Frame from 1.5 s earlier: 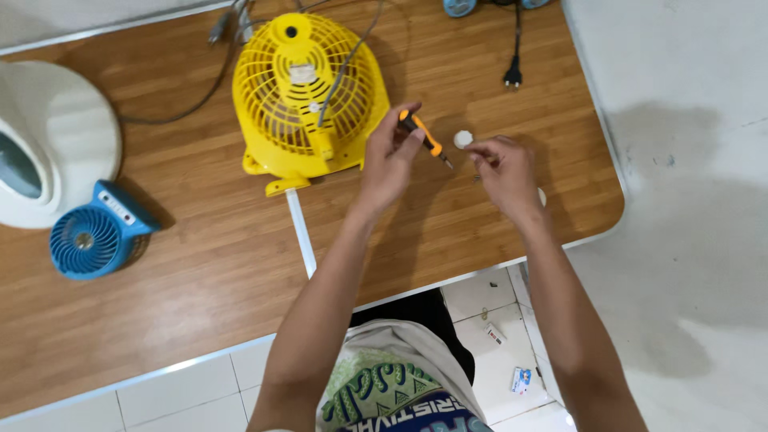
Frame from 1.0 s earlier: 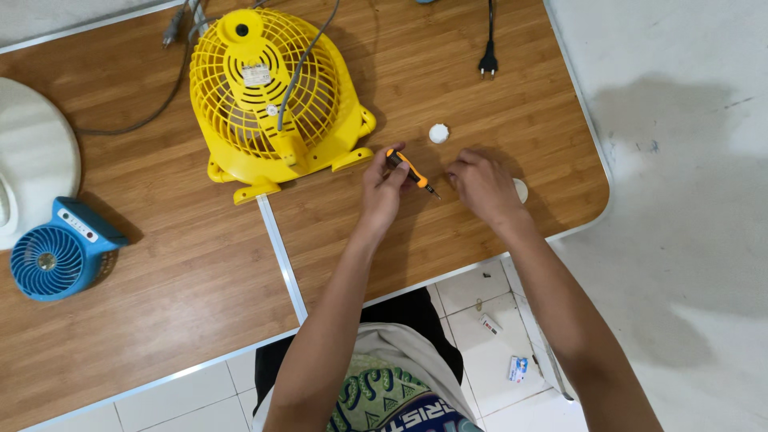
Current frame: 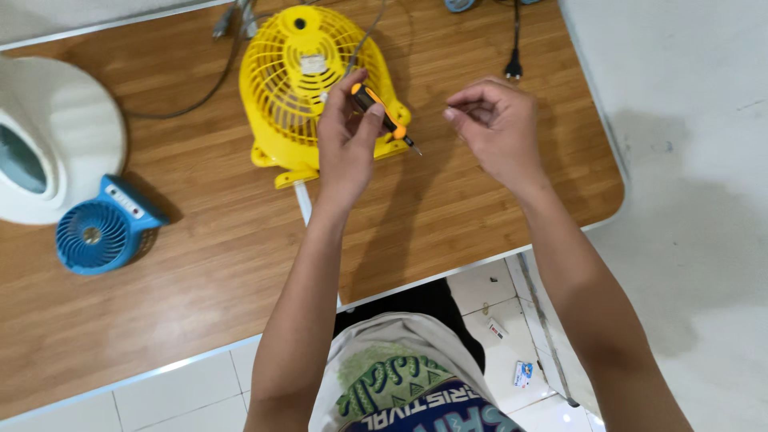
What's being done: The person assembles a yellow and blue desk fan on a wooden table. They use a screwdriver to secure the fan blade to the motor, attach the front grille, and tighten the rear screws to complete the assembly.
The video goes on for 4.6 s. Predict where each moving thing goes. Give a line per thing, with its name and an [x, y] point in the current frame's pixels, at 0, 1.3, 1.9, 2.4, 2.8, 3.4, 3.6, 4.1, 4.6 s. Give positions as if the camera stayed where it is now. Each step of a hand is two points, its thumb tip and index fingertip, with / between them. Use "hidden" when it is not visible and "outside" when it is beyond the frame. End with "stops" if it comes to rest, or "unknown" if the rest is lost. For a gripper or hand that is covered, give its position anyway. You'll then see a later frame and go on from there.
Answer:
orange and black screwdriver: [382, 115] [235, 171] [248, 168] [273, 168] [277, 171] [278, 169] [279, 173] [275, 172] [282, 174]
left hand: [379, 108]/[368, 77] [229, 165]/[214, 146] [260, 174]/[236, 149] [279, 179]/[268, 153] [275, 184]/[278, 153] [284, 171]/[278, 161] [277, 176]/[281, 157] [290, 169]/[270, 164] [282, 178]/[284, 162]
right hand: [448, 111]/[450, 105] [296, 185]/[293, 183] [300, 187]/[291, 173] [300, 181]/[292, 167] [301, 181]/[288, 171] [297, 184]/[286, 166] [301, 181]/[288, 175] [296, 181]/[288, 165] [300, 182]/[289, 172]

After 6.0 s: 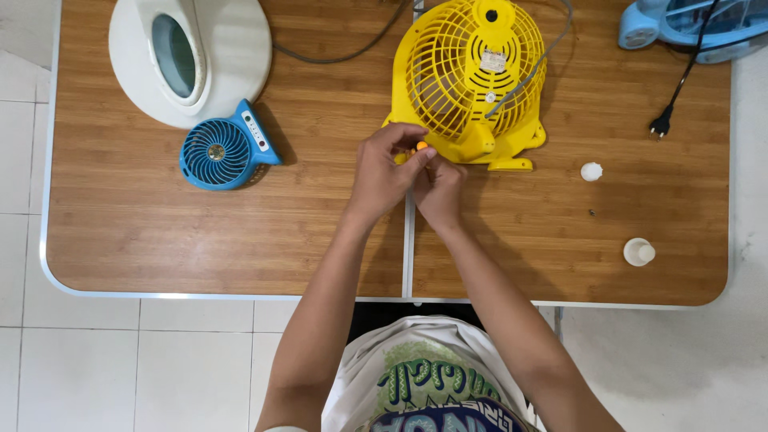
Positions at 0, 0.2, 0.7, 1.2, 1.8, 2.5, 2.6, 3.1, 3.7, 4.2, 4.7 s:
left hand: [431, 152]/[423, 137] [429, 150]/[419, 142] [425, 153]/[425, 139] [428, 152]/[414, 142] [416, 155]/[427, 140] [423, 150]/[410, 142] [420, 152]/[410, 142] [424, 157]/[416, 137] [425, 155]/[408, 146] [421, 159]/[413, 135] [430, 150]/[421, 139]
right hand: [419, 157]/[417, 159] [417, 162]/[413, 150] [423, 156]/[417, 143] [414, 159]/[412, 145] [409, 155]/[410, 144] [415, 164]/[402, 149] [415, 163]/[402, 152] [415, 158]/[414, 150] [424, 162]/[409, 151] [420, 160]/[416, 151] [421, 153]/[423, 150]

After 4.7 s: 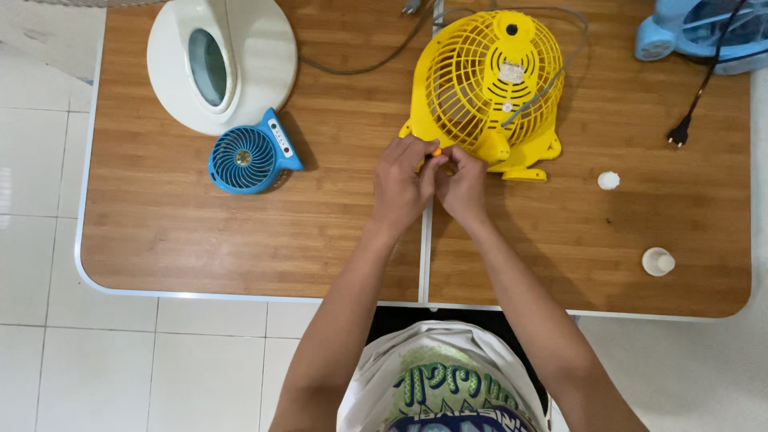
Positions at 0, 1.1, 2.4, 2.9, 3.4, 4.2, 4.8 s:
orange and black screwdriver: [436, 154] [431, 156] [429, 154] [433, 160] [428, 156] [424, 149] [421, 144]
left hand: [441, 157]/[433, 147] [432, 157]/[434, 145] [440, 156]/[427, 135] [439, 160]/[435, 150] [434, 157]/[433, 139] [434, 162]/[430, 154] [431, 156]/[429, 130]

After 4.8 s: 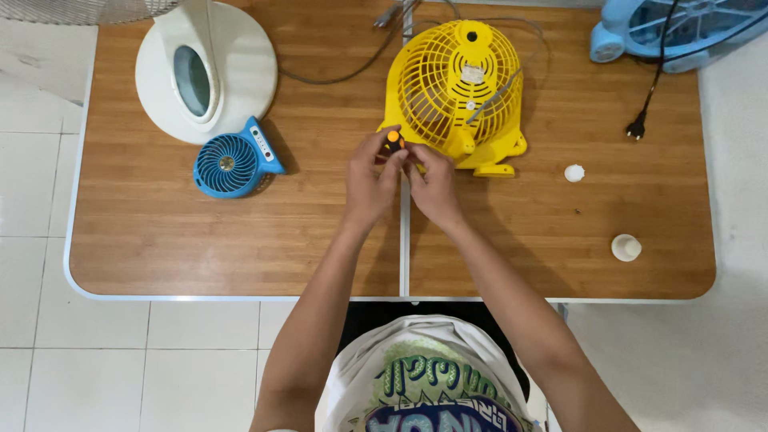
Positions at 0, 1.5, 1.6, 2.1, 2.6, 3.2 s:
orange and black screwdriver: [392, 142] [514, 172] [513, 173] [504, 181] [481, 191] [454, 187]
left hand: [402, 153]/[399, 128] [514, 185]/[521, 153] [507, 185]/[515, 150] [493, 188]/[502, 171] [467, 199]/[485, 183] [447, 192]/[459, 183]
right hand: [406, 160]/[402, 144] [531, 189]/[535, 173] [530, 192]/[537, 167] [519, 186]/[516, 165] [507, 183]/[513, 174] [481, 187]/[489, 171]

